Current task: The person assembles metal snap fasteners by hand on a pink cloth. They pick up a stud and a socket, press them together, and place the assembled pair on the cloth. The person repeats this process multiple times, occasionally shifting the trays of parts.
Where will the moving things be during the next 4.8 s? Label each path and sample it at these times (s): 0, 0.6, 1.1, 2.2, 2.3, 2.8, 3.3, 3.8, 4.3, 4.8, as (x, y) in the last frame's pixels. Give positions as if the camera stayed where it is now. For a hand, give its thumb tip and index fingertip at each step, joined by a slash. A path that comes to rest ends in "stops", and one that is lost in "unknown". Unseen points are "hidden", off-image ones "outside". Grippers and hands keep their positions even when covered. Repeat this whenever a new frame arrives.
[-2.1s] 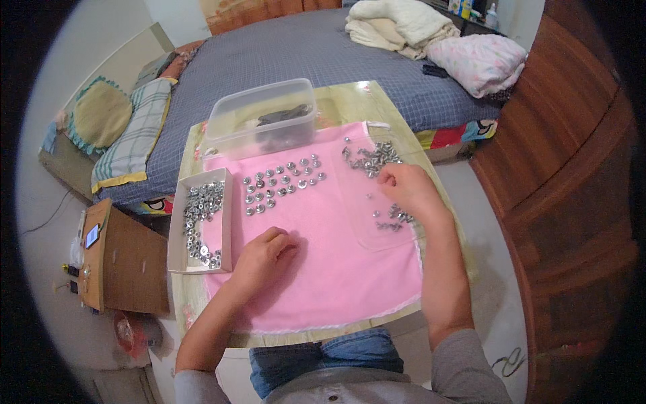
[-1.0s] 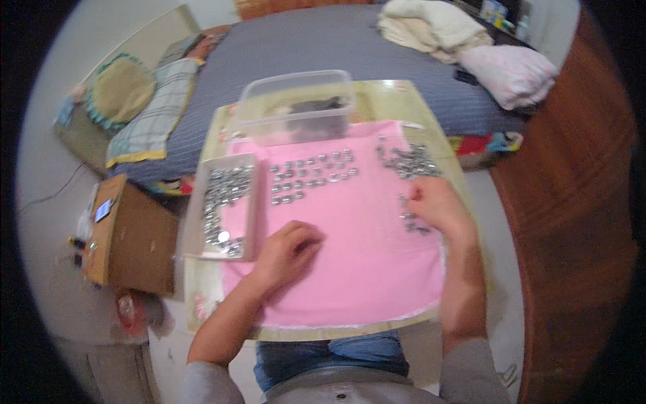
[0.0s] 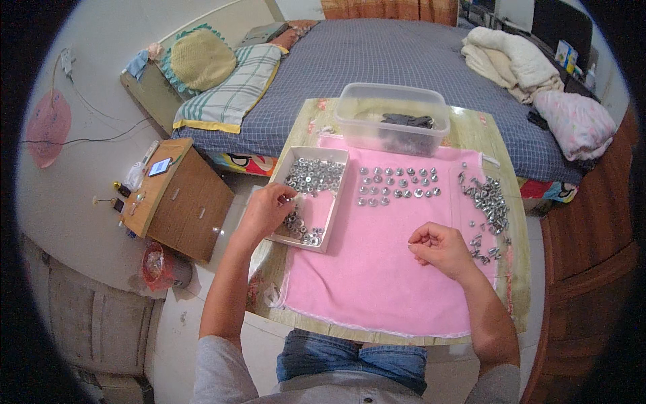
small silver screw: (410, 243) (409, 244) (407, 243) (398, 242) (399, 241) (398, 243) stops
flat silver washer: hidden hidden (310, 197) (396, 242) (398, 241) (396, 243) stops
left hand: (292, 205)/(293, 196) (296, 229)/(295, 222) (305, 205)/(303, 206) (388, 243)/(391, 235) (391, 243)/(395, 237) (389, 244)/(391, 240) (390, 243)/(389, 239) (389, 243)/(387, 241) (381, 244)/(381, 234) (302, 235)/(304, 227)
right hand: (413, 247)/(414, 245) (412, 249)/(413, 245) (411, 248)/(412, 244) (399, 248)/(404, 242) (400, 248)/(405, 242) (400, 248)/(403, 242) (399, 250)/(401, 242) (398, 250)/(396, 244) stops

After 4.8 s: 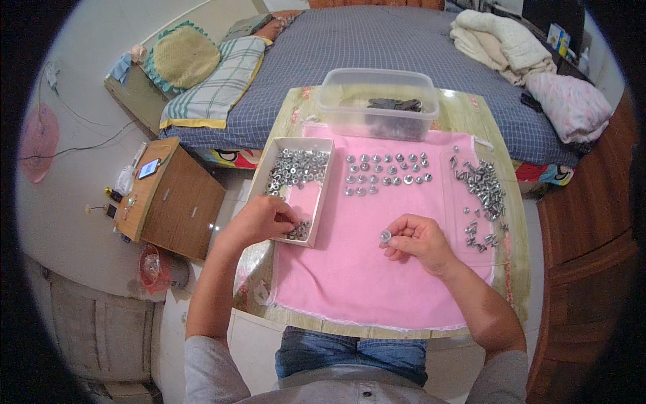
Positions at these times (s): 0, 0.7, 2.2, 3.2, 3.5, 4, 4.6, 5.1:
small silver nut: hidden (320, 214) (378, 240) (379, 240) (381, 241) (379, 238) stops
left hand: (290, 229)/(292, 221) (314, 220)/(318, 211) (376, 245)/(378, 233) (375, 244)/(377, 237) (375, 247)/(378, 237) (375, 243)/(378, 235) stops

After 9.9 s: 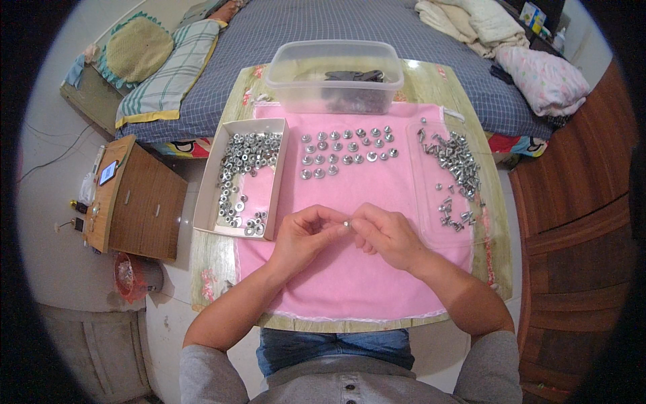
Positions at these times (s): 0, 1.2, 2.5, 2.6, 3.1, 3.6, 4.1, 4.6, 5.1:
right hand: (356, 221)/(359, 231) (359, 226)/(365, 219) (362, 226)/(364, 219) (364, 229)/(365, 224) (362, 223)/(366, 220) (360, 228)/(365, 221) (363, 225)/(366, 219) stops

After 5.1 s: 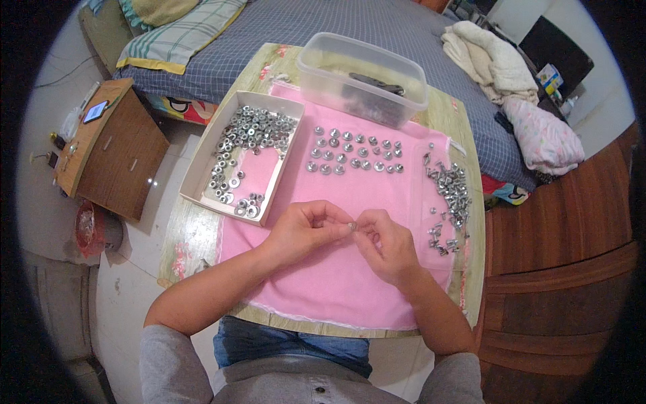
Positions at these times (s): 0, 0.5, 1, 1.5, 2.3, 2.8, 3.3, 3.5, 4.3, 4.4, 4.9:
small silver screw: (353, 225) (353, 226) (353, 225) (351, 224) (350, 224) (348, 222) (347, 225) (346, 221) (351, 193) (352, 190) (355, 174)
flat silver washer: (352, 225) (352, 226) (352, 225) (350, 224) (349, 224) (347, 222) (346, 225) (344, 221) (350, 193) (351, 190) (355, 174)
small silver nut: (350, 225) (350, 226) (350, 225) (348, 224) (347, 224) (346, 222) (344, 225) (343, 221) (350, 193) (351, 190) (355, 174)
left hand: (348, 229)/(351, 222) (347, 229)/(350, 222) (346, 229)/(349, 221) (346, 228)/(347, 220) (345, 228)/(347, 221) (344, 226)/(346, 220) (340, 229)/(341, 223) (340, 228)/(341, 220) (348, 170)/(348, 167) (346, 172)/(348, 166) (331, 236)/(332, 230)
right hand: (358, 232)/(363, 222) (358, 232)/(364, 220) (359, 230)/(363, 222) (357, 230)/(364, 220) (355, 231)/(360, 225) (356, 227)/(363, 218) (354, 227)/(352, 229) (362, 217)/(358, 222) (355, 232)/(357, 228) (353, 232)/(353, 227) (446, 203)/(446, 199)

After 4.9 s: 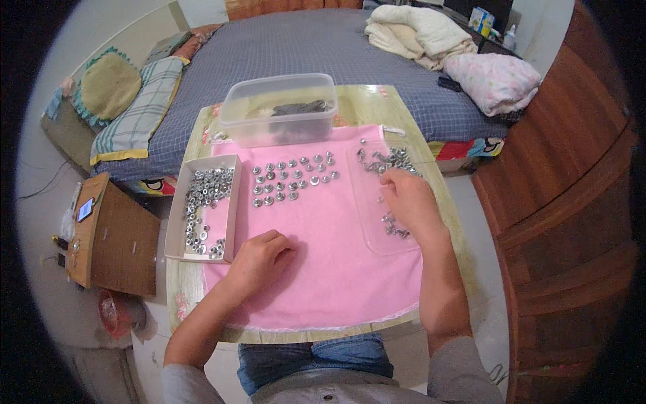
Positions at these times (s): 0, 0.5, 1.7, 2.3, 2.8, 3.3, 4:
small silver screw: hidden hidden (312, 235) (303, 242) stops
flat silver washer: hidden hidden (208, 227) (298, 250) (298, 243) stops
left hand: (289, 254)/(289, 249) (293, 253)/(295, 245) (204, 235)/(202, 228) (297, 253)/(299, 249) (298, 249)/(301, 243) (296, 249)/(298, 242) (290, 246)/(294, 236)
right hand: (388, 188)/(388, 184) (397, 193)/(394, 190) (319, 233)/(315, 231) (306, 239)/(306, 234) (300, 243)/(307, 237) (302, 246)/(309, 239) (301, 247)/(308, 242)

